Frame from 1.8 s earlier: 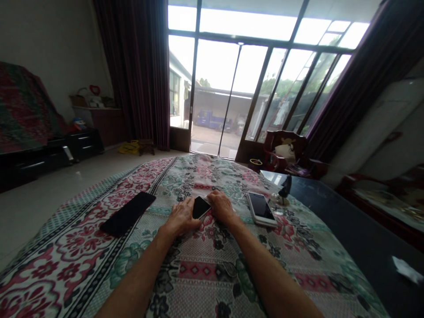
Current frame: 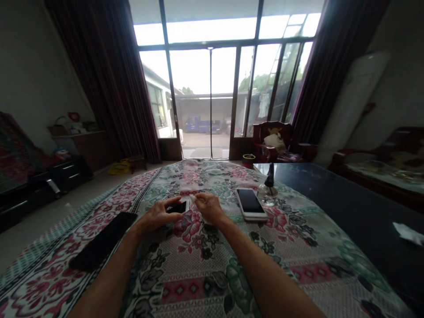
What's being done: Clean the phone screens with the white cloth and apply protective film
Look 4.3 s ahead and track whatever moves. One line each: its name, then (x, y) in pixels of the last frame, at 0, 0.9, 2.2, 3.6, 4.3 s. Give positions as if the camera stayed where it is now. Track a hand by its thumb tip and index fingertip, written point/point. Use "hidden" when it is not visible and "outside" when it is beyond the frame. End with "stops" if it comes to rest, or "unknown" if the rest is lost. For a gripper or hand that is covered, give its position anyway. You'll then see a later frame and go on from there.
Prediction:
white smartphone with pink back: (170, 210) (168, 207) (166, 218) (184, 206) (187, 206)
white cloth: (193, 199) (185, 201) (195, 213) (196, 204) (201, 199)
left hand: (181, 215)/(183, 197) (180, 212)/(180, 196) (169, 227)/(172, 205) (185, 209)/(186, 201) (187, 211)/(191, 203)
right hand: (194, 198)/(192, 198) (188, 202)/(183, 205) (196, 207)/(192, 213) (196, 188)/(194, 189) (202, 185)/(201, 186)

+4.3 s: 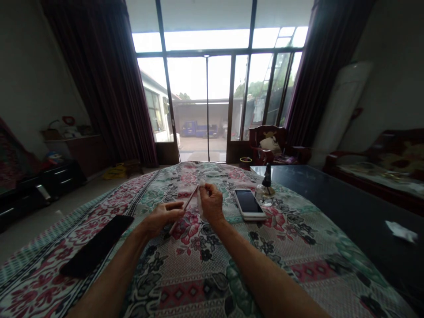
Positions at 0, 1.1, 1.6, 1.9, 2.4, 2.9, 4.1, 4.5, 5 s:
white smartphone with pink back: (185, 208) (177, 210) (178, 210) (178, 208) (174, 207) (179, 206) (181, 210) (177, 218) (188, 219)
white cloth: (199, 200) (188, 204) (191, 205) (188, 204) (188, 207) (189, 203) (201, 205) (201, 208) (207, 206)
left hand: (185, 212)/(189, 204) (180, 212)/(185, 205) (179, 213)/(186, 205) (178, 212)/(184, 205) (175, 206)/(181, 203) (179, 205)/(184, 203) (183, 218)/(183, 205) (186, 212)/(178, 204) (180, 239)/(197, 211)
right hand: (200, 185)/(199, 186) (190, 190)/(189, 192) (192, 188)/(191, 190) (189, 191)/(189, 192) (187, 193)/(185, 195) (189, 191)/(187, 191) (198, 187)/(196, 189) (197, 191)/(196, 193) (206, 188)/(205, 190)

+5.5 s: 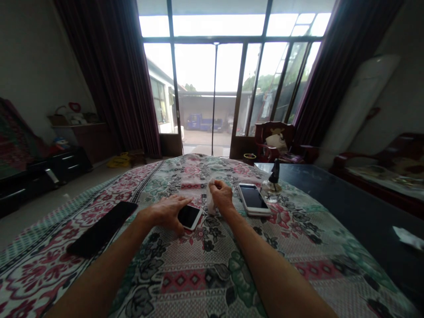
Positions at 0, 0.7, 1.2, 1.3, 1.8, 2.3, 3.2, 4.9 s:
white smartphone with pink back: (184, 214) (173, 196) (171, 196) (173, 196) (172, 197) (169, 195) (174, 199) (173, 211)
white cloth: (211, 198) (199, 198) (195, 199) (198, 199) (196, 199) (191, 202) (198, 199) (223, 248)
left hand: (184, 235)/(194, 202) (180, 203)/(186, 187) (180, 200)/(185, 185) (181, 203)/(188, 187) (183, 204)/(187, 187) (181, 200)/(183, 187) (187, 205)/(189, 191) unknown
right hand: (210, 181)/(209, 183) (196, 183)/(194, 185) (192, 185)/(188, 185) (196, 184)/(193, 183) (194, 185)/(191, 186) (190, 188)/(186, 189) (195, 184)/(193, 186) (198, 212)/(196, 203)

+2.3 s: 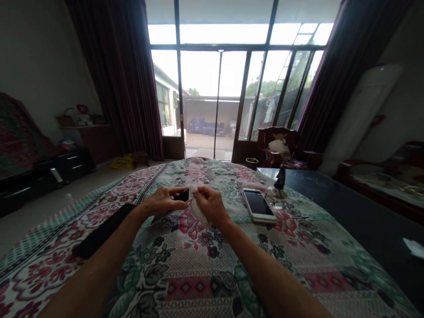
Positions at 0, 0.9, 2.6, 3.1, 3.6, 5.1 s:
white smartphone with pink back: (174, 199) (179, 203) (178, 215) (178, 215) (184, 201) (262, 205)
white cloth: (197, 207) (204, 203) (229, 254) stops
right hand: (195, 192)/(192, 193) (201, 188)/(199, 190) (203, 216)/(200, 207) (192, 229)/(191, 208) (192, 221)/(197, 203) (275, 223)/(273, 218)

